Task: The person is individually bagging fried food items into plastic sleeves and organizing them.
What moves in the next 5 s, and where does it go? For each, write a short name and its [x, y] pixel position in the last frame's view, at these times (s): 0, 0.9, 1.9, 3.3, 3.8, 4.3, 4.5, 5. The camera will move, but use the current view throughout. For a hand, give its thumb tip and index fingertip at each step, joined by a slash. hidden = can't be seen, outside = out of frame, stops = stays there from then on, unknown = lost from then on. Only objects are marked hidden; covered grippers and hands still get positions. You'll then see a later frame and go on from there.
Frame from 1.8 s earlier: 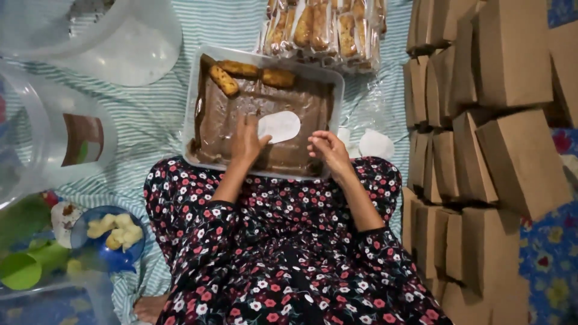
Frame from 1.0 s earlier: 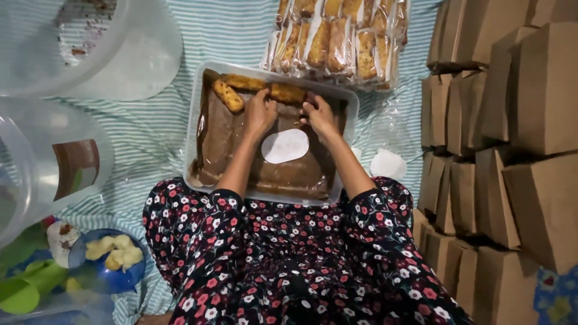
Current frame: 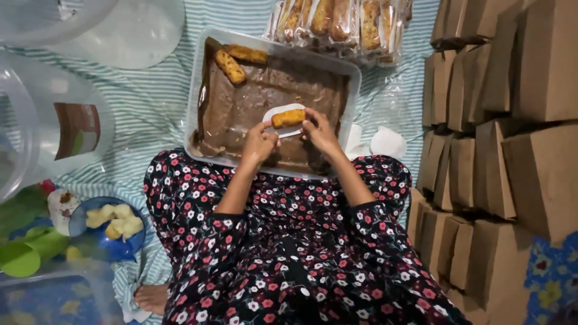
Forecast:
golden fried stick: [288, 118] [273, 114] hidden [288, 109] stops
clear plastic sleeve: hidden hidden hidden hidden hidden [386, 92] [394, 92] [453, 101]
left hand: [276, 135]/[273, 124] [253, 109]/[243, 85] [231, 112]/[223, 105] [170, 107]/[165, 104] [150, 109]/[117, 91] [190, 136]/[178, 123] [189, 136]/[179, 124] [191, 135]/[188, 127]
right hand: [304, 122]/[305, 111] [277, 91]/[276, 97] [287, 127]/[237, 118] [328, 201]/[322, 184] [351, 185]/[349, 172] [378, 121]/[391, 92] [374, 120]/[382, 95] [429, 119]/[429, 115]

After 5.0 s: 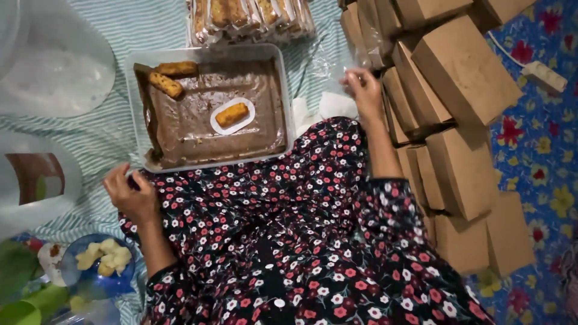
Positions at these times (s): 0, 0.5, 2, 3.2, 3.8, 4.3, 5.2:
clear plastic sleeve: [361, 52] [303, 150] [283, 166] [263, 190] [273, 185] [263, 173] [260, 172]
left hand: [137, 170]/[130, 164] [284, 178]/[280, 168] [268, 193]/[270, 188] [264, 188]/[255, 199] [268, 192]/[265, 188] [253, 187]/[260, 187] [235, 189]/[247, 191]
right hand: [348, 77]/[348, 74] [306, 158]/[302, 148] [285, 176]/[283, 176] [262, 197]/[266, 185] [269, 187]/[275, 176] [275, 183]/[277, 180] [281, 158]/[282, 155]

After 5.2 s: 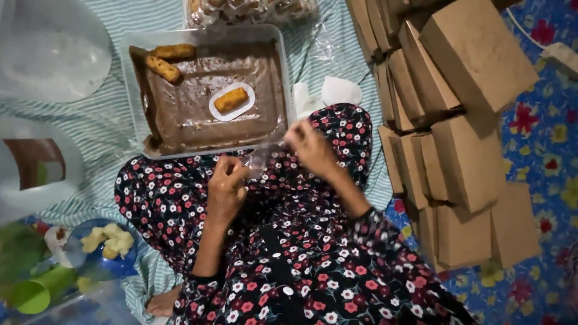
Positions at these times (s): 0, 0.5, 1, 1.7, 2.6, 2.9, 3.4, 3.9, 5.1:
clear plastic sleeve: [266, 152] [253, 145] [252, 148] [257, 150] [271, 143] [278, 138] [240, 136] [227, 138] [256, 136]
bunch of clear plastic sleeves: [323, 49] [331, 47] [351, 31] [353, 58] hidden hidden hidden hidden [336, 74]
left hand: [240, 169]/[253, 171] [229, 158]/[245, 154] [230, 165]/[241, 145] [227, 164]/[243, 153] [244, 166]/[258, 165] [242, 171]/[248, 161] [206, 180]/[205, 167] [205, 170]/[195, 158] [237, 168]/[233, 159]
right hand: [289, 138]/[290, 136] [331, 69]/[346, 42] [345, 48]/[350, 37] [372, 47]/[353, 47] [299, 123]/[293, 123] [304, 118]/[304, 119] [281, 103]/[283, 110] [248, 129]/[228, 120] [262, 126]/[253, 112]

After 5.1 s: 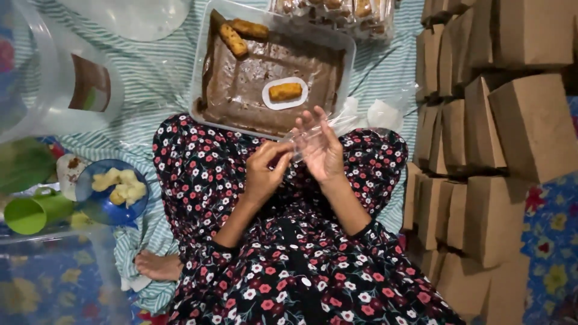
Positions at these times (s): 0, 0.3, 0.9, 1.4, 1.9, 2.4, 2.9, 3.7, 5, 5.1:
white oval paper liner: [284, 94] [284, 94] [284, 94] [284, 94] [284, 94] [284, 94] [295, 93] [298, 94] [297, 87] [298, 86]
clear plastic sleeve: [318, 132] [321, 137] [327, 140] [328, 140] [327, 136] [352, 144] [359, 140] stops
left hand: [291, 155]/[293, 145] [299, 155]/[296, 141] [306, 161]/[303, 152] [313, 166]/[308, 163] [310, 166]/[308, 161] [281, 115]/[278, 92] [284, 113]/[285, 74] [286, 112]/[289, 86] [289, 101]/[287, 98] [289, 100]/[287, 97]
right hand: [324, 124]/[318, 108] [328, 125]/[323, 110] [332, 131]/[327, 120] [332, 125]/[328, 114] [336, 117]/[331, 102] [370, 122]/[366, 110] [374, 121]/[370, 110] [376, 122]/[372, 112] stops

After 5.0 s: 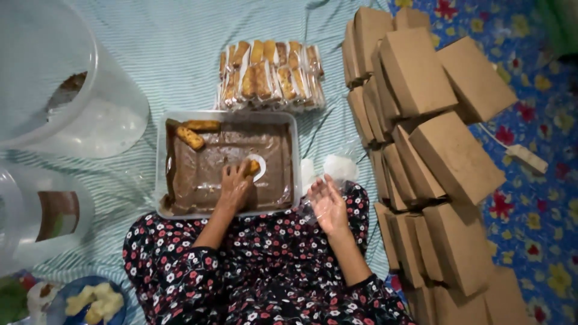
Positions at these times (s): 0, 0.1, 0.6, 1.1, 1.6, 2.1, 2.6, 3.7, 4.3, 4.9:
golden fried stick: [248, 168] [249, 168] [247, 166] [247, 162] [246, 163] [247, 167] [237, 184] [291, 254] [294, 239] [298, 237]
white oval paper liner: [255, 168] [255, 167] [254, 163] [254, 159] [253, 161] [253, 165] [244, 178] [302, 245] [299, 240] [302, 236]
clear plastic sleeve: [323, 202] [324, 203] [323, 203] [322, 201] [321, 198] [320, 200] [323, 194] [310, 211] [308, 213] [302, 218]
left hand: [251, 182]/[249, 179] [251, 181]/[249, 178] [248, 176]/[247, 171] [247, 173]/[251, 160] [248, 174]/[257, 166] [246, 180]/[246, 168] [245, 190]/[236, 171] [291, 247]/[282, 238] [294, 252]/[280, 238] [287, 251]/[283, 251]
right hand: [332, 184]/[328, 175] [331, 185]/[327, 175] [329, 185]/[326, 175] [327, 183]/[324, 173] [326, 184]/[322, 174] [325, 181]/[319, 171] [331, 171]/[320, 160] [320, 197]/[311, 179] [310, 200]/[305, 182] [301, 210]/[298, 185]

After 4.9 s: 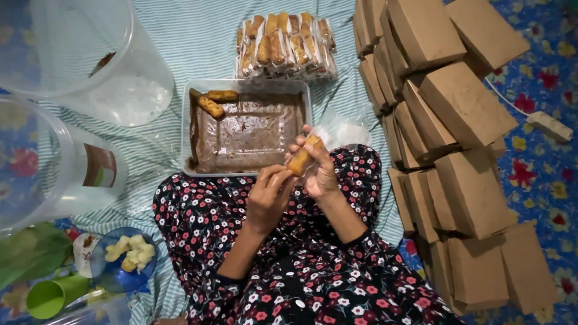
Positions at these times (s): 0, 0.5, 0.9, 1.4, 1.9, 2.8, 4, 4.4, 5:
golden fried stick: [304, 155] [311, 137] [302, 136] [298, 143] [300, 141] [321, 136] [289, 172] stops
white oval paper liner: [308, 154] [314, 131] [307, 128] [300, 134] [302, 135] [321, 133] [293, 164] [288, 161] [288, 164]
clear plastic sleeve: [310, 150] [308, 141] [302, 139] [298, 148] [298, 152] [318, 152] [298, 171] [292, 167] [290, 168]
left hand: [296, 175]/[292, 172] [298, 161]/[282, 152] [294, 163]/[284, 149] [289, 168]/[282, 159] [287, 166]/[279, 170] [307, 183]/[292, 177] [280, 165]/[279, 165] [272, 163]/[270, 167] [273, 165]/[268, 175]
right hand: [309, 146]/[307, 127] [298, 149]/[301, 126] [290, 149]/[285, 121] [300, 131]/[296, 107] [291, 141]/[295, 118] [313, 137]/[313, 122] [302, 178]/[296, 158] [304, 163]/[311, 159] [304, 159]/[312, 159]

